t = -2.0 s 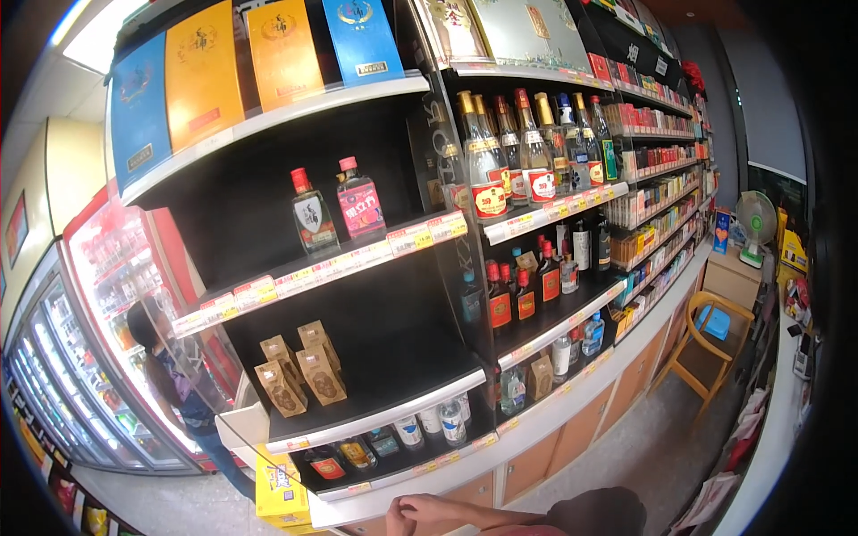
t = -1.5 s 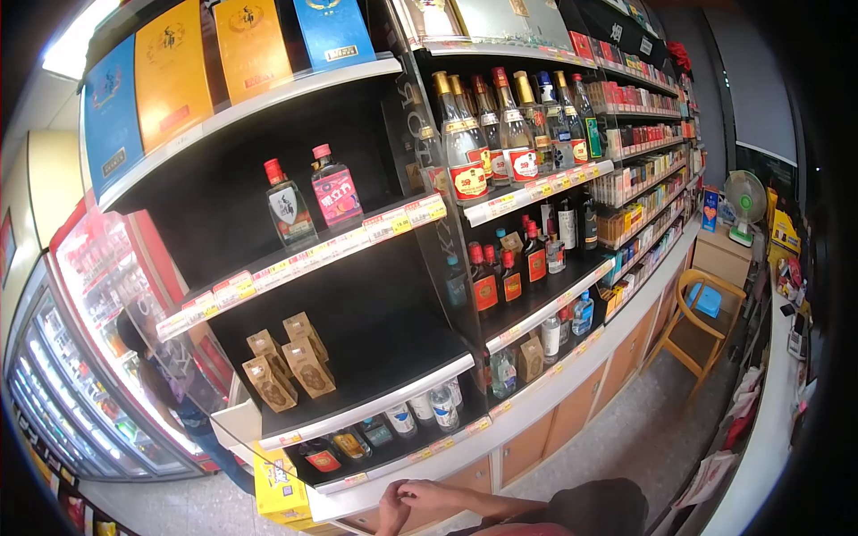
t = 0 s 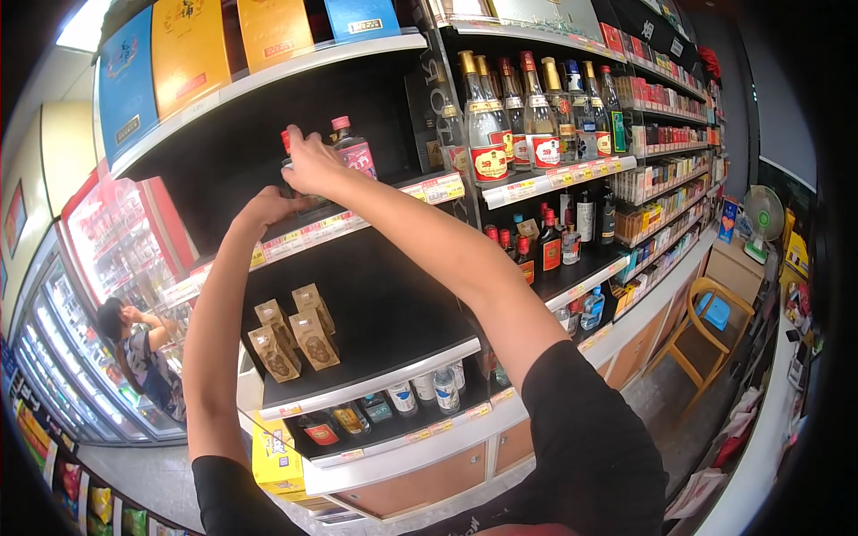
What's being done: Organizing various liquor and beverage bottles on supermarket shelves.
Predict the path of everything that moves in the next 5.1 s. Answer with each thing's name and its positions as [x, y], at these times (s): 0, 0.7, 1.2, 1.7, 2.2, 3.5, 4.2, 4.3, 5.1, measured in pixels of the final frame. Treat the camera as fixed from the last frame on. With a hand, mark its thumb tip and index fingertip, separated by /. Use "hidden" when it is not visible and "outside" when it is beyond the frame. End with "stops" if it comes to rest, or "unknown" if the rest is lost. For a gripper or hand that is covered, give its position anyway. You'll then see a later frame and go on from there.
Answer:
clear liquor bottle with red cap: [298, 174] [298, 174] [281, 156] [373, 314] [357, 301] [355, 296] stops
left hand: [317, 201]/[295, 200] [316, 203]/[300, 197] [289, 189]/[275, 162] [388, 332]/[367, 310] [373, 330]/[343, 311] [371, 326]/[345, 310] [318, 217]/[315, 199] [315, 181]/[309, 167] [363, 183]/[346, 183]
right hand: [291, 170]/[300, 127] [294, 180]/[302, 118] [286, 184]/[289, 93] [380, 327]/[368, 281] [353, 300]/[346, 266] [354, 294]/[352, 256] [380, 223]/[367, 206] [373, 170]/[366, 148] [346, 163]/[347, 111]

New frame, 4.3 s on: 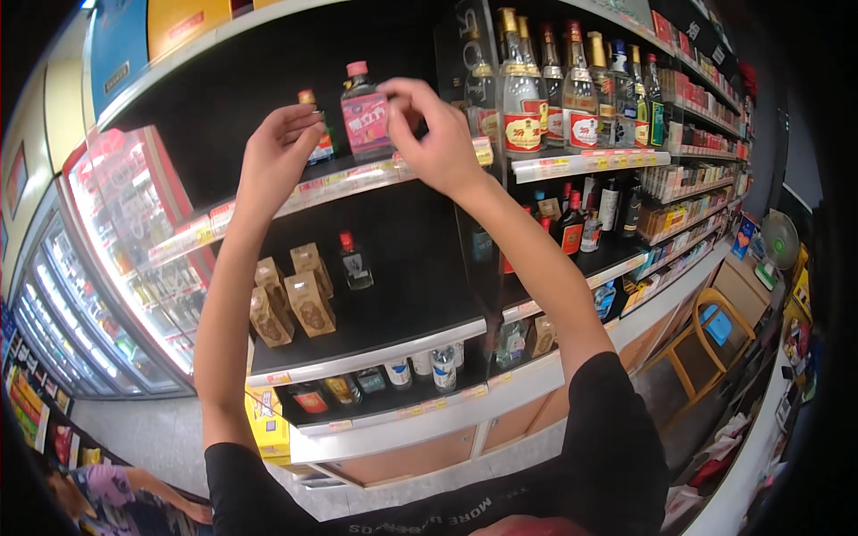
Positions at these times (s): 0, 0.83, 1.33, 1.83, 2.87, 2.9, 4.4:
pink-label bottle with pink cap: [366, 117] [365, 112] [370, 111] [349, 87] [365, 284] [367, 284] [356, 287]
left hand: [322, 128]/[316, 112] [378, 135]/[358, 134] [380, 138]/[365, 122] [361, 96]/[346, 63] [366, 319]/[352, 293] [366, 319]/[352, 293] [419, 403]/[400, 377]
right hand: [392, 119]/[386, 93] [361, 112]/[367, 55] [373, 109]/[363, 54] [376, 77]/outside [370, 284]/[358, 246] [370, 285]/[357, 247] [409, 391]/[401, 371]

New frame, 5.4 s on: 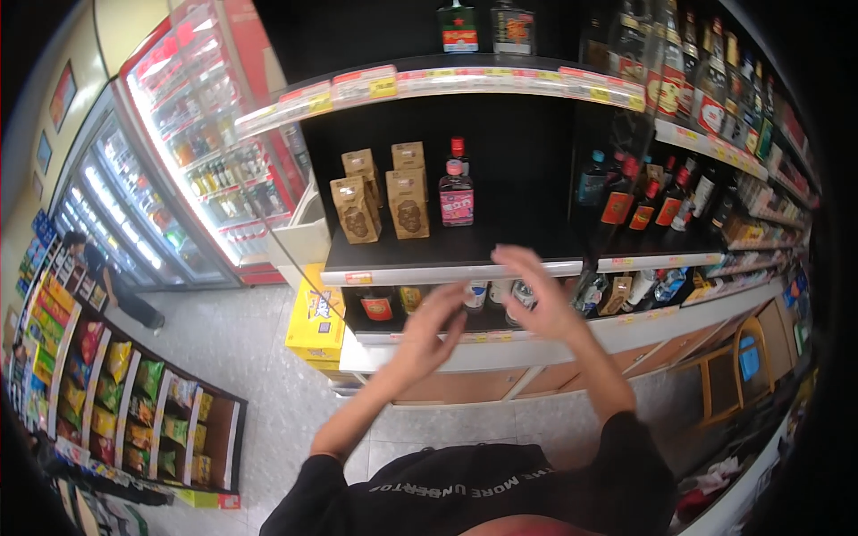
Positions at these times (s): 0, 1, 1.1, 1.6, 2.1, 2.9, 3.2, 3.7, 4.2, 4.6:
clear square bottle with gold cap: [512, 28] [540, 30] [500, 30] [515, 29] [518, 90] [514, 183] [517, 175] [503, 175] stops
left hand: [460, 321]/[469, 298] [479, 43]/[460, 16] [483, 45]/[464, 17] [499, 43]/[473, 13] [551, 28]/[539, 9] [521, 224]/[499, 188] [520, 216]/[496, 184] [512, 203]/[499, 185] [507, 202]/[504, 185] [507, 206]/[504, 190]
right hand: [505, 297]/[495, 260] [488, 39]/outside [491, 41]/outside [513, 40]/outside [579, 16]/outside [519, 194]/[515, 142] [509, 185]/[514, 146] [501, 186]/[497, 140] [497, 184]/[493, 139] [501, 191]/[502, 143]

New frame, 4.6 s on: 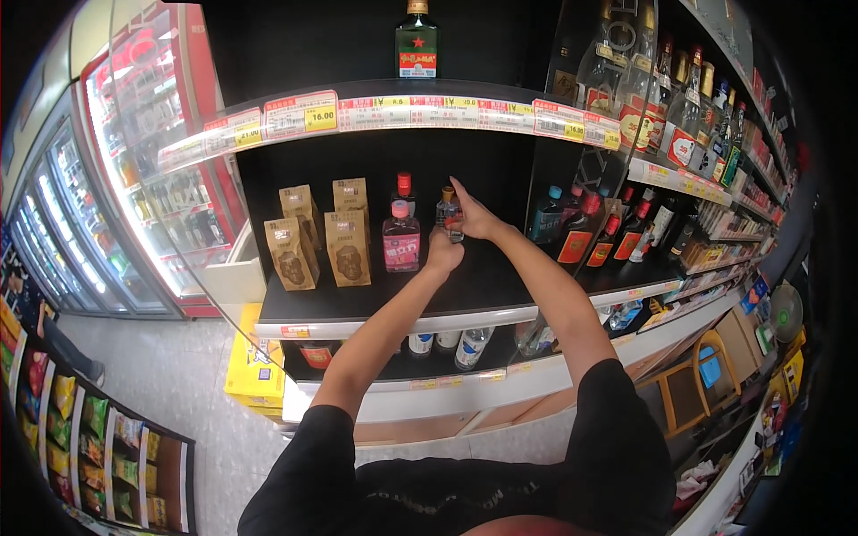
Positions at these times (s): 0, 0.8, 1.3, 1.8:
green flat bottle with red star label: [417, 44] [417, 44] [398, 47] hidden
left hand: [452, 243]/[448, 226] [388, 11]/outside [388, 68]/[362, 49] [486, 6]/outside
right hand: [445, 227]/[447, 176] outside [387, 48]/[376, 4] outside

